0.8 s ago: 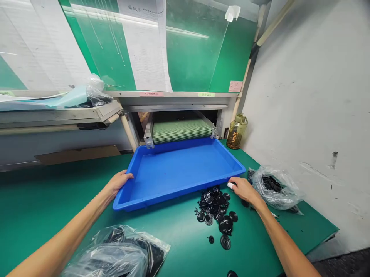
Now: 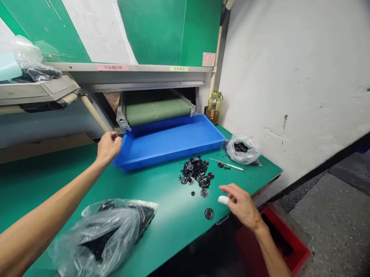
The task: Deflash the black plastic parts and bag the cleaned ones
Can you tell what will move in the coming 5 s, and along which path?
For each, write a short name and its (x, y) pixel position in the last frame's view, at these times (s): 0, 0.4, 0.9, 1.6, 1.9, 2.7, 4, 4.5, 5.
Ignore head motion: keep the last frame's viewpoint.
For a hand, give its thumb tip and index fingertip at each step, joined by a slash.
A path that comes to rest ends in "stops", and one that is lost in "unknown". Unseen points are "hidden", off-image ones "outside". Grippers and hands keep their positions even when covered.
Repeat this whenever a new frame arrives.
black plastic disc: (209, 214) (214, 200) (216, 191) (217, 192) (218, 191) (218, 194) (199, 192) (198, 187) hidden
right hand: (222, 197)/(216, 190) (216, 207)/(211, 201) (214, 194)/(214, 190) (223, 195)/(216, 187) (223, 195)/(218, 187) (223, 195)/(217, 187) (195, 190)/(194, 186) (202, 182)/(197, 182) (221, 167)/(216, 167)

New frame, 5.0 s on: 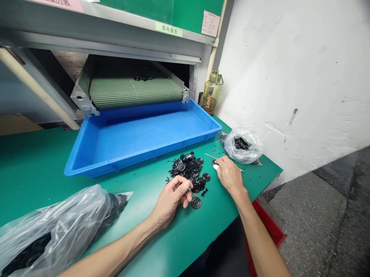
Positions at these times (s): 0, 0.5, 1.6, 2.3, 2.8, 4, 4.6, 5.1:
black plastic disc: (215, 163) (213, 172) (187, 184) hidden hidden hidden hidden hidden
black plastic disc: hidden hidden (207, 177) (196, 196) (187, 182) hidden hidden hidden
black plastic disc: hidden hidden hidden (196, 161) (199, 160) (195, 193) hidden hidden
left hand: (190, 180)/(190, 186) (195, 187)/(196, 184) (184, 177)/(190, 180) (197, 189)/(192, 203) (187, 177)/(187, 188) (197, 188)/(195, 198) (183, 174)/(188, 176) (189, 181)/(190, 184)
right hand: (219, 166)/(214, 166) (212, 173)/(209, 170) (211, 178)/(204, 174) (199, 196)/(195, 195) (208, 163)/(200, 158) (202, 196)/(195, 191) (207, 185)/(201, 180) (208, 183)/(203, 182)

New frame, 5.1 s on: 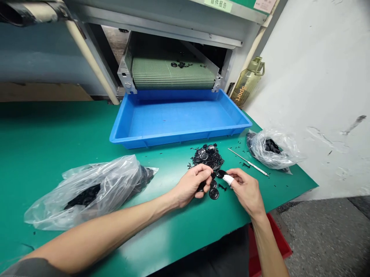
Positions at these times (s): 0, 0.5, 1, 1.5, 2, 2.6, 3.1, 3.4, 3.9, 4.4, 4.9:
black plastic disc: (221, 174) (212, 191) (214, 192) (211, 177) hidden hidden hidden hidden hidden hidden hidden
black plastic disc: hidden hidden hidden (218, 185) (221, 181) (217, 182) (214, 186) (214, 194) (212, 188) (212, 182) hidden
handful of black plastic discs: (202, 185) hidden hidden hidden hidden hidden hidden hidden hidden (202, 195) (201, 190)
left hand: (214, 171)/(213, 174) (214, 184)/(211, 185) (215, 181)/(212, 190) (212, 171)/(213, 175) (215, 176)/(215, 179) (216, 180)/(216, 184) (216, 183)/(216, 187) (219, 187)/(216, 190) (214, 183)/(211, 200) (212, 176)/(212, 194) (212, 173)/(211, 180)
right hand: (229, 178)/(224, 175) (218, 195)/(211, 192) (217, 185)/(213, 181) (220, 185)/(216, 184) (223, 179)/(219, 175) (222, 188)/(221, 180) (218, 192)/(211, 179) (222, 192)/(215, 192) (218, 192)/(210, 184) (224, 179)/(216, 176) (231, 175)/(223, 167)

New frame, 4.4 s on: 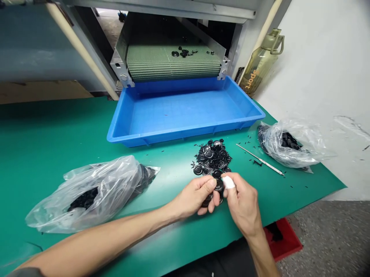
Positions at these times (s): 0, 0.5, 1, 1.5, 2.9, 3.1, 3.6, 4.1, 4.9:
black plastic disc: hidden (232, 169) (222, 195) (207, 178) hidden hidden hidden hidden hidden
black plastic disc: hidden hidden hidden (217, 176) (217, 175) (220, 175) (215, 196) (213, 178) hidden
handful of black plastic discs: (206, 200) (206, 194) (203, 190) (201, 186) (198, 191) (196, 186) (201, 205) (202, 191) (206, 189)
left hand: (219, 179)/(218, 198) (218, 175)/(217, 182) (226, 190)/(219, 201) (208, 168)/(213, 172) (207, 177)/(208, 181) (200, 167)/(206, 175) (218, 185)/(211, 195) (213, 175)/(212, 180) (219, 179)/(218, 181)
right hand: (233, 181)/(223, 177) (240, 176)/(231, 167) (224, 193)/(221, 194) (228, 203)/(218, 196) (226, 179)/(218, 172) (224, 177)/(219, 175) (224, 198)/(213, 192) (228, 165)/(221, 156) (226, 182)/(222, 170)

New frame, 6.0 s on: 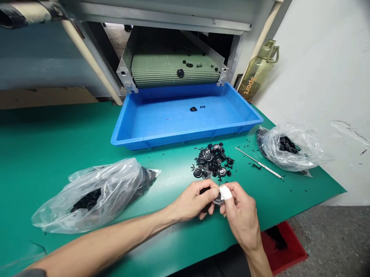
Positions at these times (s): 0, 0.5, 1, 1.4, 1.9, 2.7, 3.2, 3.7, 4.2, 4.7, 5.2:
black plastic disc: (219, 198) (205, 178) hidden hidden hidden hidden hidden hidden hidden hidden hidden
black plastic disc: hidden (223, 172) (219, 188) (219, 201) (220, 199) hidden hidden hidden hidden hidden hidden
handful of black plastic discs: (205, 197) (198, 185) (204, 195) (204, 198) (206, 199) (286, 171) (299, 143) hidden hidden hidden hidden
black plastic disc: hidden hidden hidden hidden hidden hidden hidden hidden hidden (226, 164) (203, 185)
left hand: (221, 188)/(218, 198) (203, 167)/(208, 173) (219, 180)/(215, 191) (223, 193)/(216, 204) (223, 190)/(215, 202) (306, 161)/(290, 170) (317, 139)/(308, 140) (289, 121)/(292, 124) (201, 178)/(204, 180) (200, 177)/(206, 177) (201, 177)/(206, 178)
right hand: (226, 189)/(220, 192) (229, 176)/(224, 171) (232, 196)/(221, 194) (228, 202)/(219, 196) (224, 189)/(218, 190) (242, 197)/(229, 187) (243, 197)/(230, 187) (245, 194)/(231, 184) (232, 162)/(222, 153) (226, 168)/(225, 159) (212, 181)/(203, 176)

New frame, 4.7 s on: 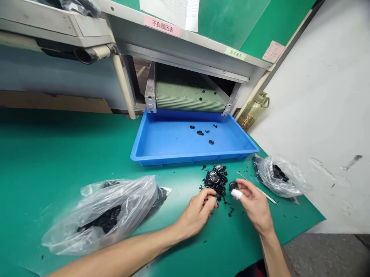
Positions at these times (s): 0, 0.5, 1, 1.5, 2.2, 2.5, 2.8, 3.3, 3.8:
black plastic disc: (233, 186) (215, 206) hidden hidden hidden hidden hidden hidden hidden
black plastic disc: hidden hidden (227, 179) (219, 202) hidden hidden hidden hidden hidden
black plastic disc: hidden hidden hidden hidden hidden (227, 188) (233, 187) (217, 209) (223, 215)
left hand: (214, 198)/(217, 198) (214, 197)/(216, 198) (214, 192)/(208, 193) (220, 196)/(219, 200) (215, 190)/(209, 193) (216, 190)/(215, 193) (218, 193)/(216, 201) (222, 201)/(218, 204) (225, 209)/(218, 222)
right hand: (234, 190)/(231, 182) (223, 202)/(213, 197) (232, 182)/(224, 181) (223, 208)/(215, 198) (222, 183)/(215, 175) (233, 190)/(226, 183) (236, 190)/(234, 183) (222, 208)/(218, 203) (223, 217)/(220, 216)

